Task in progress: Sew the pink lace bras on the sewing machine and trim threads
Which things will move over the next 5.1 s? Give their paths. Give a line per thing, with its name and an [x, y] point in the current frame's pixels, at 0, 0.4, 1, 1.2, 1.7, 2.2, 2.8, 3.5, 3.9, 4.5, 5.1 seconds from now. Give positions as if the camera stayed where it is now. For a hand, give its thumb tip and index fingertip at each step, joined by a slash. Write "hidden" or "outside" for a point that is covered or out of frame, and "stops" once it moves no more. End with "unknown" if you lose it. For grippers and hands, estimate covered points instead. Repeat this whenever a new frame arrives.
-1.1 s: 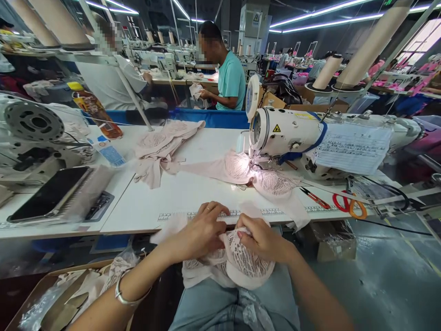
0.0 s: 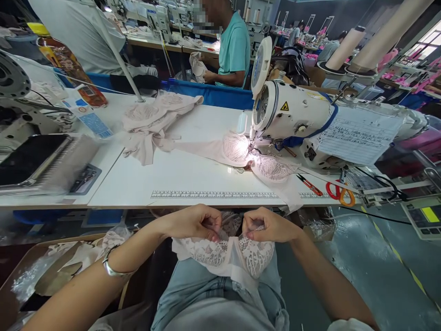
pink lace bra: [229, 255] [229, 260] [229, 260] [228, 264] [227, 265] [229, 263] [229, 248] [221, 240] [226, 238] [226, 249] [225, 251]
red and orange scissors: [339, 191] [339, 191] [339, 191] [339, 191] [339, 191] [339, 191] [339, 191] [348, 216] [293, 236] [264, 242] [262, 244]
left hand: [222, 243]/[213, 234] [223, 252]/[220, 242] [232, 240]/[224, 245] [230, 259]/[225, 249] [229, 261]/[226, 248] [230, 260]/[218, 245] [234, 241]/[220, 249] [228, 230]/[225, 233] [237, 231]/[238, 238] [246, 234]/[242, 245] [244, 238]/[239, 251]
right hand: [246, 238]/[261, 230] [251, 242]/[261, 232] [247, 243]/[242, 232] [244, 254]/[245, 250] [245, 245]/[243, 247] [244, 235]/[243, 244] [265, 205]/[262, 208] [348, 228]/[352, 229] [287, 236]/[290, 233] [265, 245]/[257, 229] [254, 258]/[256, 238]

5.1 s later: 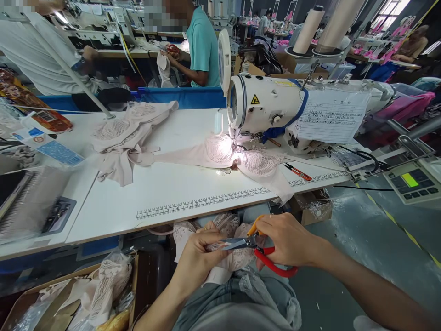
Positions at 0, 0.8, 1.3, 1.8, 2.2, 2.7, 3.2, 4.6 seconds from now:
pink lace bra: [224, 257] [223, 256] [229, 249] [234, 247] [237, 248] [232, 263] [229, 270] [229, 272]
red and orange scissors: [257, 244] [262, 242] [294, 205] [323, 187] [322, 170] [325, 174] stops
left hand: [236, 243]/[234, 257] [234, 241]/[236, 249] [235, 249]/[230, 249] [235, 236]/[232, 244] [237, 236]/[230, 246] [237, 245]/[229, 248] [229, 255]/[226, 251] [229, 265]/[219, 245]
right hand: [252, 259]/[252, 238] [254, 247]/[260, 250] [282, 207]/[296, 214] [325, 192]/[332, 188] [326, 169]/[329, 165] [239, 241]/[253, 239] [239, 246]/[245, 244] [241, 258]/[251, 241]

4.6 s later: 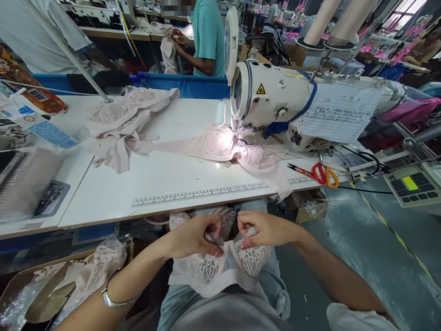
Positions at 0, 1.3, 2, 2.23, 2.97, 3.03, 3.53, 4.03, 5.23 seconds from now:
pink lace bra: [224, 263] [229, 262] [227, 261] [228, 260] [233, 268] [234, 268] [249, 231] stops
red and orange scissors: [324, 173] [324, 173] [324, 173] [324, 173] [324, 173] [324, 173] [324, 173] hidden [314, 160]
red thread snips with black blades: [301, 171] [301, 171] [301, 171] [301, 171] [301, 171] [301, 171] [296, 167] hidden [252, 155]
left hand: [224, 256]/[214, 237] [233, 248]/[231, 250] [227, 263]/[217, 258] [225, 257]/[219, 249] [210, 274]/[218, 261] [211, 273]/[222, 258] [226, 166]/[231, 165] [228, 159]/[232, 163] [226, 155]/[231, 155]
right hand: [236, 250]/[247, 235] [240, 246]/[251, 231] [238, 238]/[242, 232] [239, 242]/[243, 243] [246, 252]/[248, 250] [244, 253]/[244, 249] [300, 168]/[294, 167] unknown

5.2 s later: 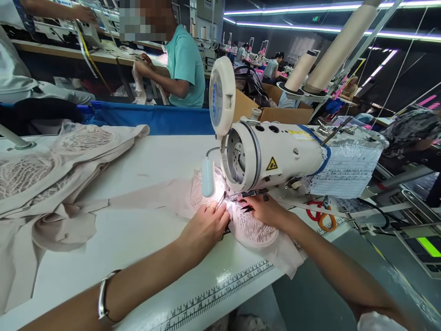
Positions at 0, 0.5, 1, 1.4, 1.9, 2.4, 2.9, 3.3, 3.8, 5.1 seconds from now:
pink lace bra: [231, 213] [229, 213] [227, 213] [227, 212] [226, 212] [230, 212] [231, 218] [227, 220] [222, 219] [209, 218]
red thread snips with black blades: [248, 209] [245, 215] [243, 215] [242, 215] [244, 215] [242, 204] [245, 214] [244, 216] [242, 217] [241, 223]
left hand: [216, 219]/[223, 216] [209, 219]/[225, 209] [211, 208]/[223, 210] [211, 203]/[225, 206] [213, 205]/[225, 203] [226, 220]/[225, 209] [222, 226]/[227, 209] [211, 218]/[224, 205] [210, 210]/[223, 205] [216, 212]/[223, 217]
right hand: [252, 208]/[237, 201] [254, 211]/[229, 204] [250, 211]/[230, 204] [248, 212]/[231, 205] [249, 212]/[233, 207] [238, 206]/[236, 200] [252, 209]/[230, 205] [248, 210]/[229, 206] [245, 211]/[229, 206] [245, 211]/[230, 213]

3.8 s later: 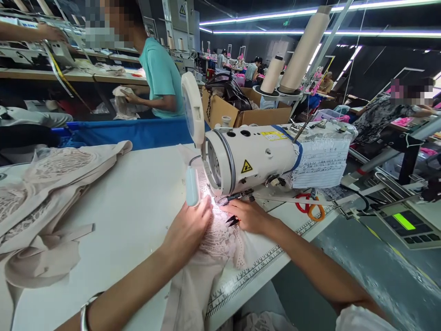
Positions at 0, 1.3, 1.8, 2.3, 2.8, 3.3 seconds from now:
pink lace bra: [214, 225] [201, 226] [200, 225] [200, 220] [198, 216] [200, 213]
left hand: [200, 218]/[214, 211] [207, 220]/[214, 223] [209, 221]/[217, 222] [207, 222]/[217, 220] [211, 224]/[217, 223] [213, 228]/[223, 224]

